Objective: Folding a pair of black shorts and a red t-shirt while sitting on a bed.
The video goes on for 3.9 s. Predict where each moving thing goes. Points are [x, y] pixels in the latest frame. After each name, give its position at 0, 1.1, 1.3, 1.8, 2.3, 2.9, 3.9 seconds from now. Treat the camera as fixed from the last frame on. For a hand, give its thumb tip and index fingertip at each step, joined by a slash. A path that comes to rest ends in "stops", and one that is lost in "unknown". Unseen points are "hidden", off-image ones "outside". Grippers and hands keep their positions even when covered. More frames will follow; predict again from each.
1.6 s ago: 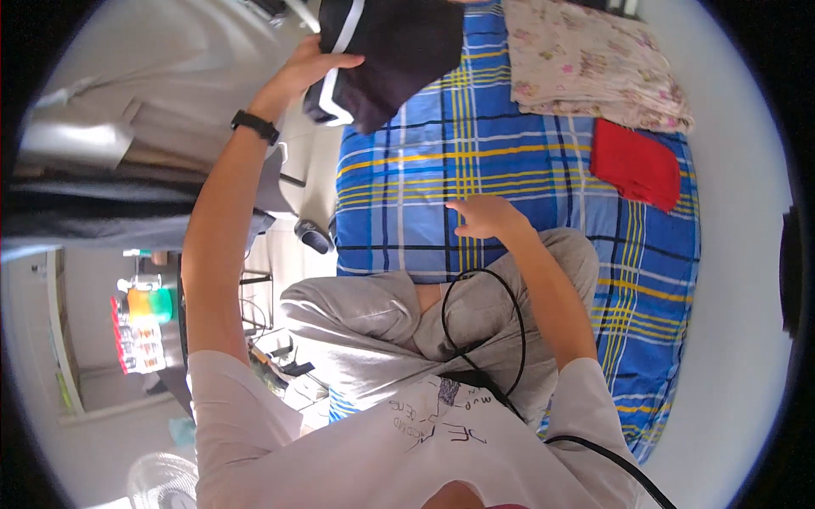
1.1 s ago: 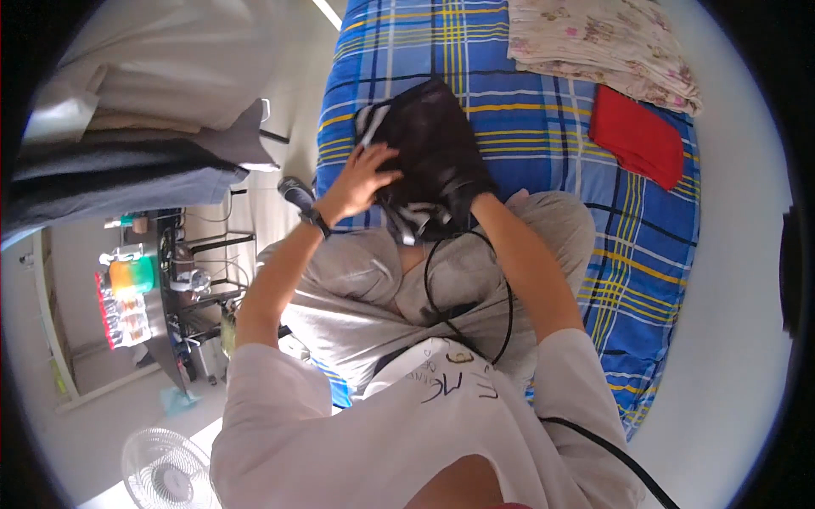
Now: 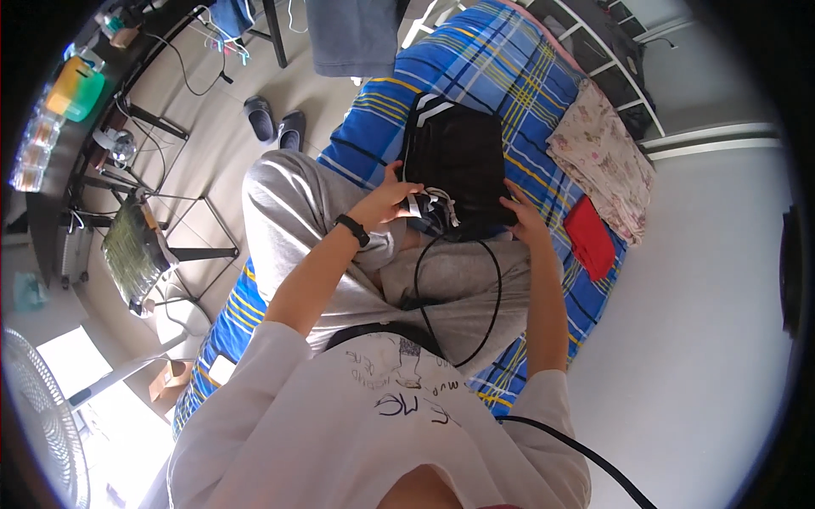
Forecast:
black shorts with white trim: [458, 165] [448, 139] [463, 139] [463, 142] [498, 139] [472, 189] [454, 299]
left hand: [424, 183]/[402, 160] [442, 117]/[440, 93] [459, 117]/[463, 89] [450, 127]/[448, 102] [455, 117]/[427, 115] [417, 181]/[434, 186] [398, 286]/[384, 223]
right hand: [501, 198]/[505, 180] [464, 134]/[481, 118] [482, 130]/[500, 115] [488, 125]/[497, 122] [503, 145]/[510, 152] [522, 167]/[527, 151] [481, 348]/[505, 303]

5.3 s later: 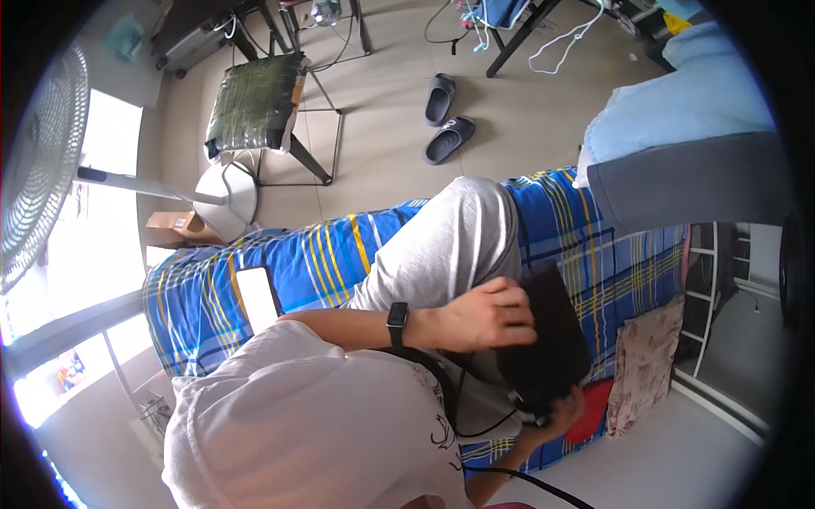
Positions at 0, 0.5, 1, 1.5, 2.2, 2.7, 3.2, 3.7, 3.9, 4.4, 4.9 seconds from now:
black shorts with white trim: [548, 344] [508, 339] [508, 330] [512, 329] [521, 328] [510, 335] [495, 345] [456, 330] [415, 302] [468, 311] [420, 292]
left hand: [506, 339]/[524, 333] [455, 330]/[476, 314] [442, 312]/[465, 308] [438, 320]/[463, 292] [461, 324]/[460, 313] [462, 302]/[456, 301] [452, 332]/[459, 299] [407, 321]/[420, 286] [366, 297]/[375, 252] [432, 275]/[446, 237] [393, 269]/[372, 231]
right hand: [548, 400]/[552, 399] [515, 392]/[519, 380] [483, 373]/[503, 354] [456, 327]/[472, 301] [483, 335]/[491, 318] [452, 346]/[458, 321] [502, 300]/[492, 293] [456, 293]/[468, 274] [440, 276]/[467, 230] [411, 278]/[443, 245] [454, 316]/[481, 312]

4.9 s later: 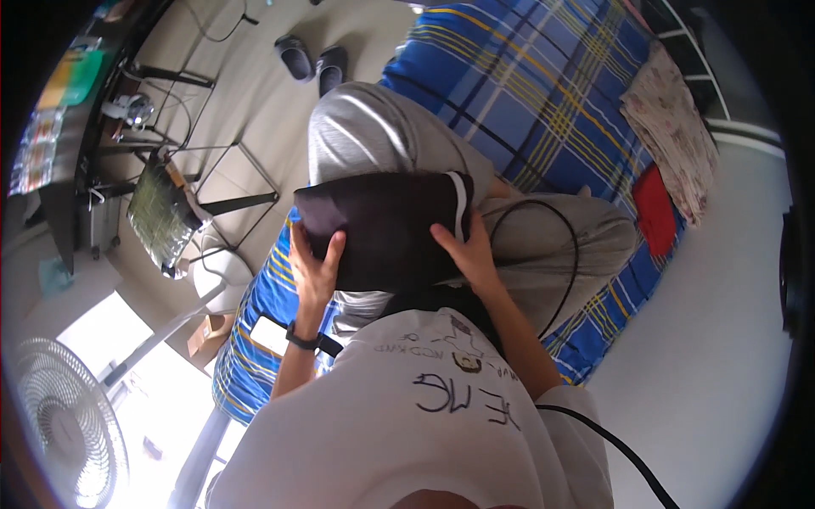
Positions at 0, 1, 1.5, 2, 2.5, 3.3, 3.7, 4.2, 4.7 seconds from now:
black shorts with white trim: [385, 229] [707, 291] [612, 248] [639, 255] stops
red t-shirt with yellow print: [655, 210] [655, 210] [655, 210] [653, 209] [673, 174] [436, 217] [467, 217] [461, 224] [433, 222]
left hand: [343, 231]/[306, 216] [664, 226]/[666, 181] [527, 182]/[531, 173] [503, 180]/[500, 181] [533, 198]/[538, 175] [389, 202]/[437, 197] [321, 231]/[380, 194] [403, 257]/[413, 200] [346, 198]/[348, 186]
right hand: [435, 224]/[465, 196] [693, 313]/[689, 294] [607, 285]/[621, 286] [631, 210]/[648, 192] [694, 181]/[696, 176] [452, 245]/[460, 206] [567, 233]/[566, 198] [510, 231]/[520, 199] [473, 245]/[487, 215]

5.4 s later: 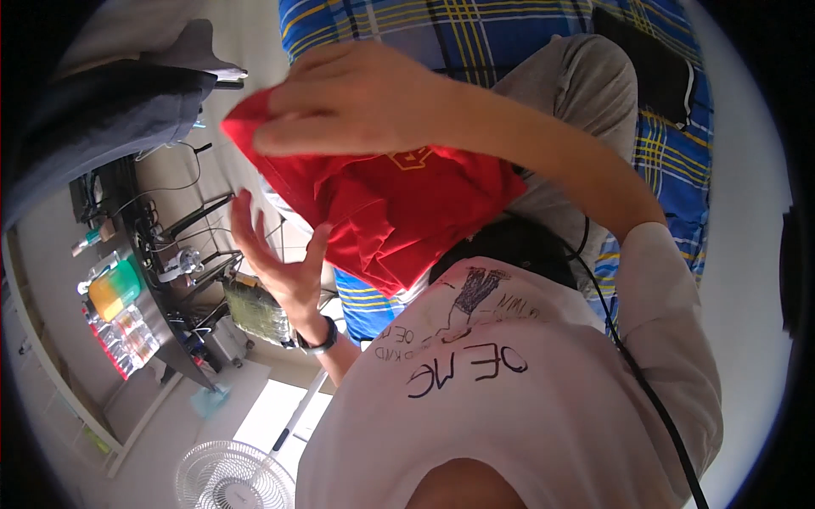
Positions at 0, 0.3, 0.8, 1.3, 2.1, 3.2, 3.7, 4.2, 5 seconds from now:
red t-shirt with yellow print: [388, 204] [389, 223] [365, 171] [381, 123] [398, 140] [437, 145] hidden outside outside
left hand: [329, 220]/[247, 198] [314, 165]/[286, 140] [195, 144]/[192, 142] [159, 205]/[147, 195] [372, 249]/[369, 217] [287, 191]/[292, 176] unknown
right hand: [299, 142]/[272, 139] [318, 200]/[286, 196] [424, 245]/[406, 228] unknown

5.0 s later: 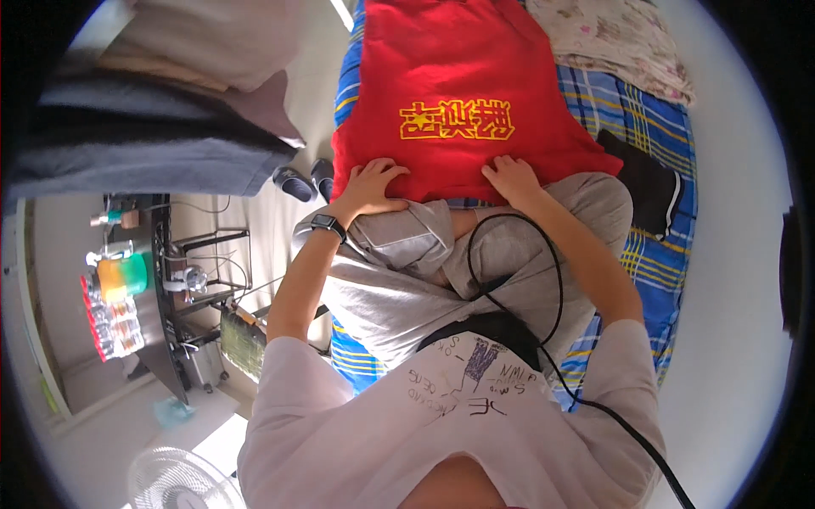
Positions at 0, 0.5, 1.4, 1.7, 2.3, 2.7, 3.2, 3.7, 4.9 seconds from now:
red t-shirt with yellow print: [456, 95] [449, 97] [454, 104] [447, 103] [463, 97] [444, 97] [446, 94] [445, 95] [472, 94]
left hand: [403, 208]/[405, 174] [421, 202]/[417, 174] [413, 199]/[413, 191] [354, 160]/[343, 155] [306, 163]/[309, 169] [325, 141]/[337, 127] [388, 162]/[374, 133] [389, 157]/[371, 147] [520, 187]/[526, 170]
right hand: [498, 185]/[489, 173] [489, 167]/[483, 140] [518, 204]/[511, 175] [519, 207]/[513, 181] [508, 196]/[504, 176] [521, 206]/[516, 182] [509, 198]/[509, 175] [515, 199]/[511, 183] [592, 144]/[585, 132]

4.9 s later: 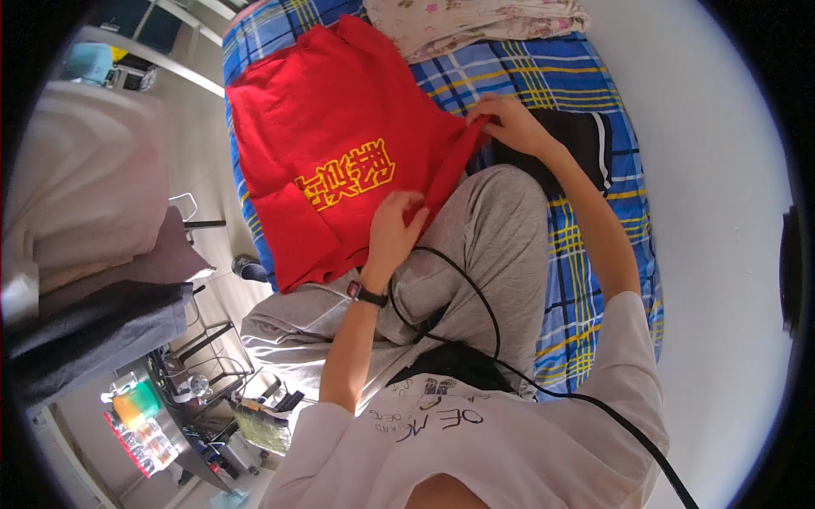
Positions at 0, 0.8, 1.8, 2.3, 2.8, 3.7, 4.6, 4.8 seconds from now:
red t-shirt with yellow print: [337, 146] [339, 152] [328, 162] [335, 158] [342, 153] [334, 151] [321, 150] [322, 149]
left hand: [423, 215]/[424, 193] [483, 169]/[478, 154] [375, 187]/[387, 180] [437, 183]/[438, 195] [428, 202]/[437, 199] [341, 264]/[325, 245] [283, 204]/[256, 189] [291, 204]/[260, 188]
right hand: [484, 132]/[470, 123] [482, 117]/[468, 107] [375, 116]/[378, 110] [413, 116]/[404, 103] [419, 119]/[419, 114] [382, 193]/[378, 182] [391, 233]/[390, 212] [387, 223]/[385, 203]

